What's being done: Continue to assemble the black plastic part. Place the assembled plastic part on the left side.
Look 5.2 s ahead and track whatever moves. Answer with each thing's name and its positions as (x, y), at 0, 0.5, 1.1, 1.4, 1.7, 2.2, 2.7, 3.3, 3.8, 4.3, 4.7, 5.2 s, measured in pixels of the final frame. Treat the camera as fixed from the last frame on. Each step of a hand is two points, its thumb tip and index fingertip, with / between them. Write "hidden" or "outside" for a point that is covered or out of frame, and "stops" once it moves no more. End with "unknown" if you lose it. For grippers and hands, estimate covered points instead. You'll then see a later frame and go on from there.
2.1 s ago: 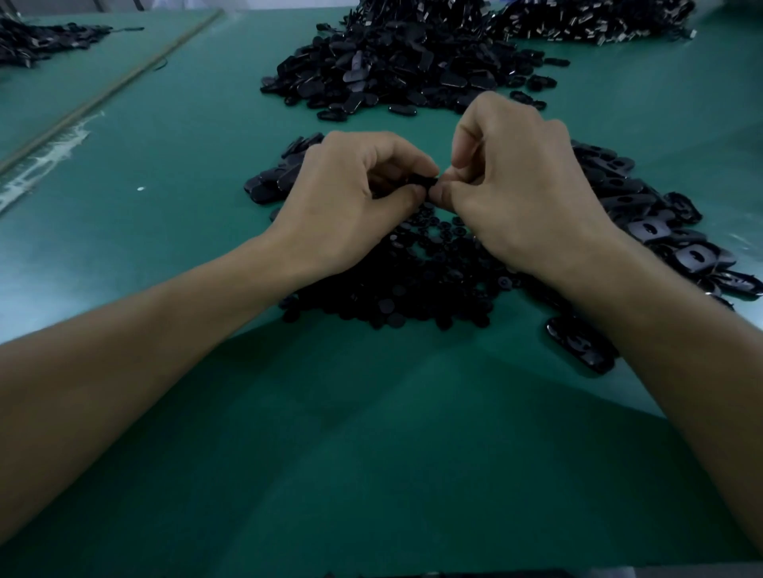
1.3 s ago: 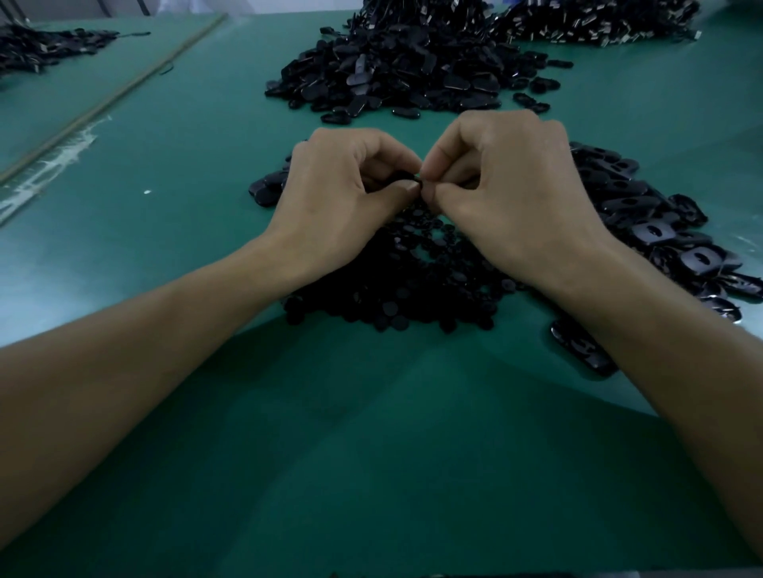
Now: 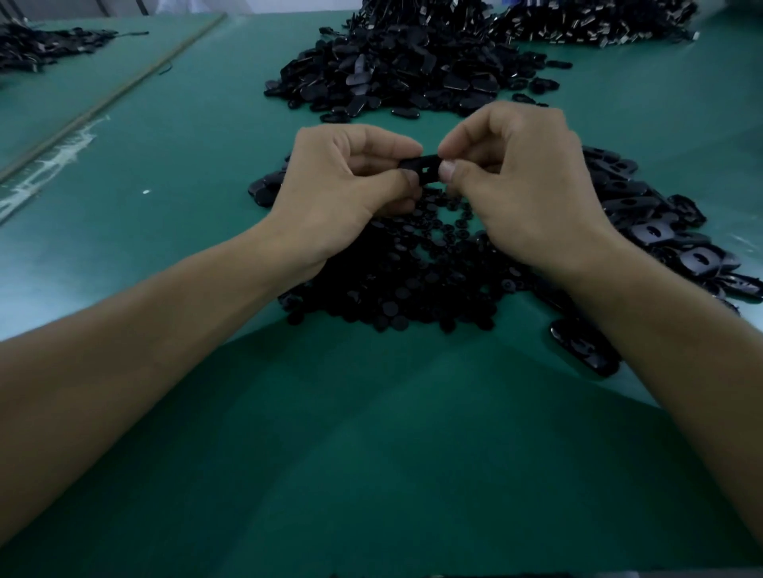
black oval plastic shell: (422, 168) (426, 166) (428, 165) (429, 163) (429, 160) (429, 161) (430, 165) (406, 184) (415, 174) (421, 183) (418, 190) (328, 146)
left hand: (415, 184)/(417, 163) (419, 186)/(419, 160) (421, 184)/(425, 156) (421, 183)/(425, 154) (419, 180)/(423, 156) (421, 182)/(425, 159) (422, 185)/(426, 160) (410, 187)/(424, 175) (418, 181)/(422, 171) (419, 194)/(421, 183) (417, 200)/(417, 190) (320, 136)/(347, 136)
right hand: (440, 158)/(442, 152) (448, 163)/(476, 148) (444, 159)/(470, 152) (447, 157)/(476, 153) (449, 159)/(480, 151) (449, 158)/(483, 153) (445, 161)/(477, 159) (431, 198)/(419, 195) (430, 177)/(424, 163) (432, 187)/(434, 184) (424, 198)/(431, 192) (531, 203)/(535, 192)

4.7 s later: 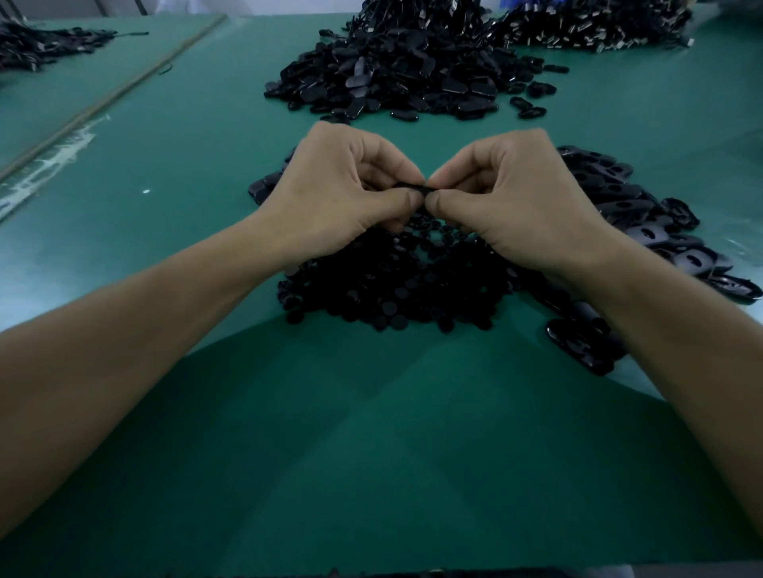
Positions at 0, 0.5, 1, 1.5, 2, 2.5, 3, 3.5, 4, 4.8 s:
black oval plastic shell: (417, 191) (328, 147) (323, 166) hidden hidden hidden hidden hidden hidden hidden
black oval plastic shell: hidden hidden (513, 187) (424, 169) (424, 165) (397, 161) (415, 173) (417, 172) (414, 170) (418, 166)
small round black button: hidden hidden hidden hidden hidden hidden hidden (447, 189) (450, 175) (425, 167)
left hand: (416, 201)/(416, 191) (321, 138)/(347, 138) (336, 163)/(339, 142) (417, 138)/(416, 172) (406, 167)/(411, 153) (377, 158)/(386, 150) (399, 167)/(407, 158) (402, 172)/(410, 161) (399, 171)/(405, 156) (415, 168)/(424, 156)
right hand: (423, 199)/(430, 193) (528, 205)/(532, 194) (530, 182)/(504, 159) (423, 168)/(430, 180) (441, 167)/(439, 154) (423, 222)/(430, 224) (423, 204)/(439, 219) (444, 184)/(433, 165) (454, 166)/(449, 170) (429, 162)/(423, 158)

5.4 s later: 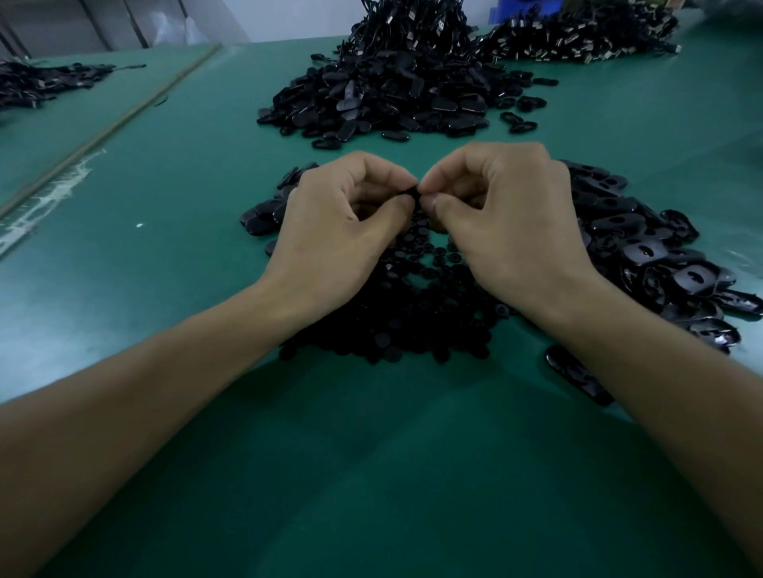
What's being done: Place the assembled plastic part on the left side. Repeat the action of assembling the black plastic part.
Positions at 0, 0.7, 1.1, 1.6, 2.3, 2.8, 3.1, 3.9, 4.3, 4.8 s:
black oval plastic shell: (410, 194) (395, 206) (408, 204) (411, 211) (374, 188) (318, 187) (310, 191) hidden hidden hidden
black oval plastic shell: hidden hidden hidden hidden (469, 206) (472, 209) (462, 207) (446, 203) (407, 199) (420, 197)
left hand: (412, 197)/(419, 181) (403, 210)/(410, 192) (411, 216)/(411, 190) (416, 224)/(416, 207) (366, 184)/(375, 168) (325, 182)/(333, 178) (331, 183)/(333, 170) (401, 195)/(391, 194) (391, 193)/(392, 195) (410, 206)/(406, 201)
right hand: (424, 195)/(416, 190) (425, 193)/(406, 188) (423, 207)/(417, 198) (424, 211)/(427, 213) (498, 199)/(462, 174) (467, 211)/(455, 201) (479, 212)/(459, 199) (462, 194)/(448, 193) (499, 201)/(494, 207) (427, 196)/(428, 173)

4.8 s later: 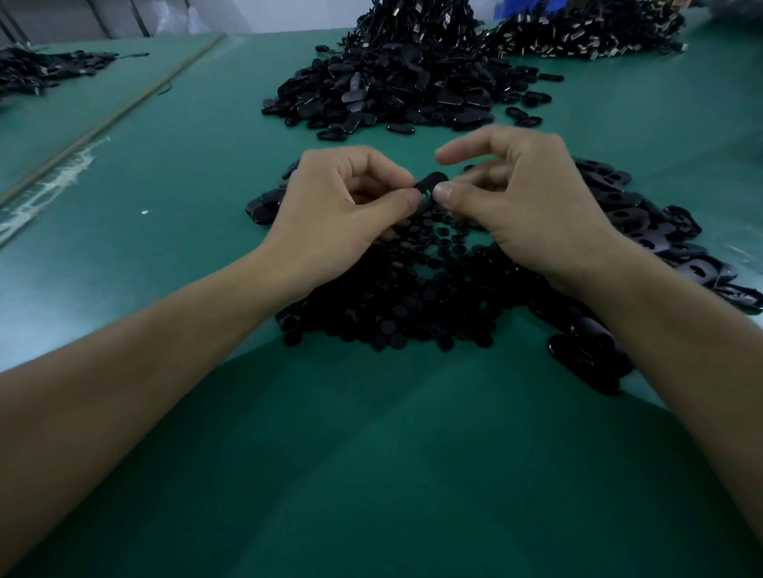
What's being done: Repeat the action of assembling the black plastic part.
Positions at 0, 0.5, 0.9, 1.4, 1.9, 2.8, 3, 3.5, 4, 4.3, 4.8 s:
black oval plastic shell: (427, 187) (407, 191) (393, 192) (406, 198) (400, 194) (403, 191) (406, 186) (420, 184) (415, 185) (403, 183) (391, 188)
small round black button: hidden hidden hidden hidden (435, 205) (425, 210) (424, 194) hidden hidden hidden hidden
left hand: (416, 196)/(412, 191) (410, 177)/(406, 179) (406, 181)/(398, 172) (404, 188)/(397, 172) (394, 190)/(392, 174) (398, 188)/(393, 174) (398, 185)/(393, 172) (412, 191)/(405, 176) (415, 199)/(411, 177) (410, 192)/(408, 167) (395, 194)/(399, 171)
right hand: (434, 186)/(435, 163) (437, 224)/(436, 227) (426, 245)/(432, 249) (451, 224)/(445, 226) (437, 210)/(420, 196) (422, 208)/(418, 212) (433, 193)/(412, 176) (433, 181)/(428, 175) (429, 182)/(421, 177) (436, 184)/(417, 168) (415, 200)/(409, 188)

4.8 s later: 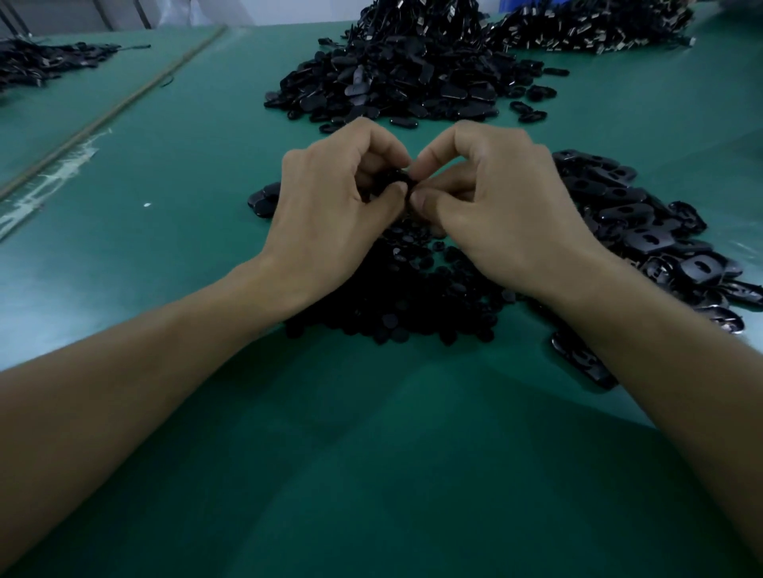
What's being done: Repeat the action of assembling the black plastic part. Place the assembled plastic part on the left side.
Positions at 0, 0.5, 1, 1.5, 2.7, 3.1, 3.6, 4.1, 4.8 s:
black oval plastic shell: (395, 181) (416, 176) (417, 184) (354, 161) hidden hidden hidden hidden hidden
black oval plastic shell: hidden hidden hidden (486, 216) (429, 177) (427, 181) (410, 171) (413, 176) (413, 180)
small round black button: hidden hidden hidden hidden hidden hidden hidden (438, 234) (446, 182)
left hand: (399, 187)/(403, 164) (419, 192)/(409, 166) (421, 199)/(413, 175) (354, 160)/(352, 140) (411, 162)/(413, 180) (412, 189)/(410, 175) (392, 174)/(395, 162) (396, 179)/(399, 165) (399, 181)/(402, 168)
right hand: (418, 194)/(412, 181) (428, 185)/(430, 172) (428, 189)/(433, 184) (519, 196)/(494, 177) (429, 183)/(443, 171) (441, 180)/(441, 160) (451, 194)/(446, 201) (431, 230)/(439, 237) (438, 193)/(433, 174)

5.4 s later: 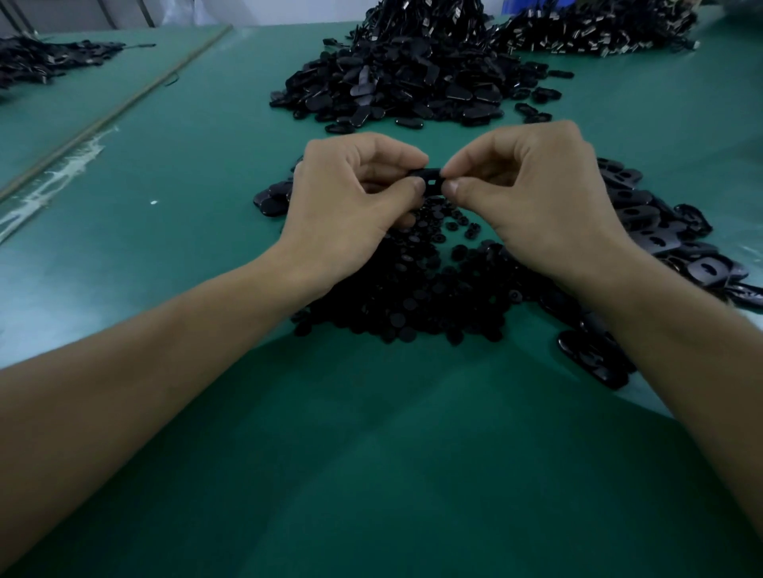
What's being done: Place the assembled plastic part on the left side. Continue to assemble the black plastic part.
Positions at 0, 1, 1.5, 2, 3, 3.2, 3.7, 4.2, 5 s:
black oval plastic shell: (430, 182) (425, 187) (412, 185) (415, 183) (424, 183) (424, 184) (424, 186) (423, 188) (328, 167)
left hand: (419, 183)/(425, 165) (423, 201)/(440, 169) (418, 186)/(425, 163) (417, 190)/(425, 162) (425, 196)/(428, 174) (424, 196)/(427, 174) (428, 199)/(430, 179) (428, 200)/(430, 183) (328, 160)/(337, 150)
right hand: (443, 179)/(442, 176) (436, 187)/(462, 183) (432, 199)/(450, 186) (428, 195)/(427, 173) (434, 192)/(438, 181) (435, 189)/(436, 182) (434, 190)/(437, 183) (435, 195)/(430, 184) (479, 239)/(505, 246)

